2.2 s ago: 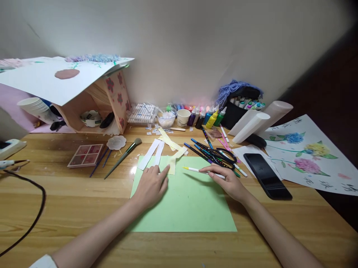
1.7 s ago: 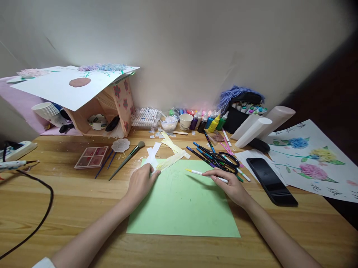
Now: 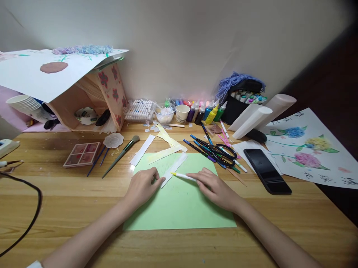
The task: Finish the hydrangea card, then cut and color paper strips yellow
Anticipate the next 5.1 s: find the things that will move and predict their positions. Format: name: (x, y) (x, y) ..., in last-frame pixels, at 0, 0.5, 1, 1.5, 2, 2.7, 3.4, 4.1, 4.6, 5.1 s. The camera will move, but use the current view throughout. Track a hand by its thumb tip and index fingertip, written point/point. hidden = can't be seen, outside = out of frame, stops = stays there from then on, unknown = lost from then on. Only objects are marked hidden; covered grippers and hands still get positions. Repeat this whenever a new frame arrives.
white marker with yellow tip: (190, 178) (201, 165) (195, 164) (183, 181) (192, 172) (190, 176) (182, 185) (185, 183) (185, 181) (192, 172)
left hand: (162, 178)/(157, 182) (162, 178)/(157, 182) (163, 178)/(157, 182) (163, 183)/(158, 181) (163, 184)/(157, 182) (162, 181)/(159, 180) (164, 175)/(163, 175) (163, 174)/(162, 175) (163, 173)/(162, 175) (162, 177)/(161, 180)
right hand: (199, 180)/(187, 174) (207, 169)/(196, 163) (204, 166)/(194, 161) (192, 185)/(181, 180) (196, 180)/(187, 175) (199, 180)/(190, 176) (189, 189)/(179, 185) (191, 184)/(182, 182) (191, 183)/(182, 182) (199, 174)/(191, 172)

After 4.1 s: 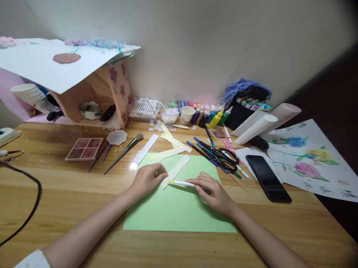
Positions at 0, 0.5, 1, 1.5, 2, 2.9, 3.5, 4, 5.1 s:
white marker with yellow tip: (187, 184) (188, 182) (196, 174) (203, 169) (187, 175) (167, 174) (154, 140) stops
white flower-shaped palette: (117, 137) (117, 137) (117, 137) (117, 137) (117, 137) (117, 137) (120, 136) (113, 140) (157, 176)
yellow paint bottle: (216, 118) (216, 118) (216, 118) (216, 118) (216, 118) (216, 118) (216, 118) (216, 117) (171, 166)
left hand: (167, 174)/(165, 175) (166, 173)/(165, 175) (166, 176)/(165, 179) (167, 177)/(165, 179) (162, 176)/(167, 165) (153, 179)/(163, 158) (120, 137)/(112, 130) (108, 133)/(111, 132) (171, 152)/(176, 155)
right hand: (195, 186)/(186, 183) (195, 184)/(186, 183) (203, 176)/(195, 173) (211, 170)/(203, 167) (195, 180)/(187, 174) (179, 177)/(166, 172) (194, 125)/(192, 121) (212, 120)/(217, 119) (161, 169)/(165, 173)

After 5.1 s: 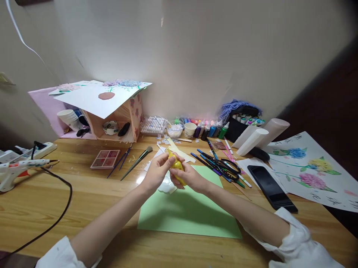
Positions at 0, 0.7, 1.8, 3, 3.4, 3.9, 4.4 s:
yellow paint bottle: (177, 168) (176, 171) (191, 188) (159, 184) (155, 180) (154, 179) (158, 186)
left hand: (177, 156)/(181, 160) (177, 170)/(175, 165) (153, 169)/(150, 167) (153, 176)/(155, 170) (148, 171)/(151, 168) (144, 173)/(153, 167) (147, 175)/(152, 175)
right hand: (170, 170)/(173, 175) (168, 177)/(170, 175) (189, 202)/(183, 185) (156, 179)/(156, 189) (152, 176)/(155, 183) (154, 175)/(152, 185) (160, 170)/(152, 194)

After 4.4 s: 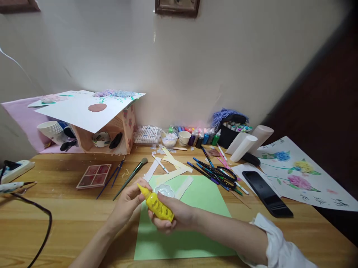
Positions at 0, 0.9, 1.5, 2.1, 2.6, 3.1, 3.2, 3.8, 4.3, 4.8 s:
white marker with yellow tip: (160, 163) (160, 163) (160, 163) (160, 163) (160, 163) (160, 163) (160, 163) (160, 163) (180, 190) (216, 213)
white flower-shaped palette: (166, 192) (166, 192) (166, 192) (166, 192) (166, 202) (166, 195) (166, 195) (126, 169) stops
yellow paint bottle: (158, 206) (153, 202) (158, 174) (172, 137) stops
left hand: (146, 196)/(150, 193) (140, 189)/(144, 188) (141, 180)/(142, 175) (149, 186)/(149, 186) (160, 191)/(158, 193) (158, 187)/(159, 186) (158, 188)/(159, 187) (117, 170)/(117, 171) (167, 192)/(166, 189) (193, 218)/(185, 228)
right hand: (159, 187)/(151, 216) (156, 187)/(146, 209) (162, 176)/(162, 171) (174, 138)/(173, 133) (212, 181)/(211, 179) (196, 184)/(192, 183) (193, 184)/(190, 183) (163, 167)/(164, 162) (191, 188)/(194, 192) (197, 210)/(192, 212)

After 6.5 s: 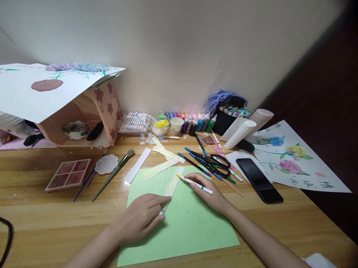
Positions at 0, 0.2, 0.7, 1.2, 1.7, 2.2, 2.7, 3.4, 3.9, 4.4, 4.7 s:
white marker with yellow tip: (195, 185) (198, 180) (198, 181) (202, 179) (207, 177) (208, 176) (208, 177) (199, 183) (189, 190) (188, 195) (185, 194)
whitish pale yellow paper strip: (173, 185) (173, 185) (173, 185) (174, 184) (175, 186) (175, 187) (175, 187) (171, 177) stops
left hand: (162, 216)/(165, 216) (162, 216)/(163, 219) (162, 216)/(172, 209) (163, 216)/(169, 213) (161, 217)/(172, 204) (161, 215)/(171, 205) (161, 215)/(170, 206) (160, 209)/(163, 208) (161, 213)/(161, 216) stops
right hand: (192, 183)/(185, 178) (194, 179)/(187, 174) (194, 177)/(187, 173) (198, 174)/(190, 175) (213, 167)/(197, 176) (211, 167)/(199, 174) (210, 168)/(201, 175) (196, 182)/(190, 179) (189, 192)/(182, 188) (189, 194)/(182, 192) (188, 196)/(179, 193)

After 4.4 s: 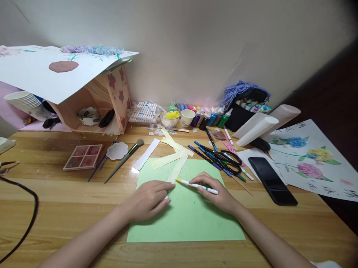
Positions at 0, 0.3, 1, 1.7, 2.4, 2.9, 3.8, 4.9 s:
white marker with yellow tip: (197, 186) (194, 185) (195, 177) (198, 173) (202, 174) (193, 186) (190, 189) (195, 188)
right hand: (197, 186)/(189, 184) (195, 188)/(187, 184) (196, 178)/(189, 173) (198, 175)/(192, 170) (202, 174)/(195, 171) (194, 188)/(187, 184) (192, 191)/(184, 187) (195, 188)/(189, 187)

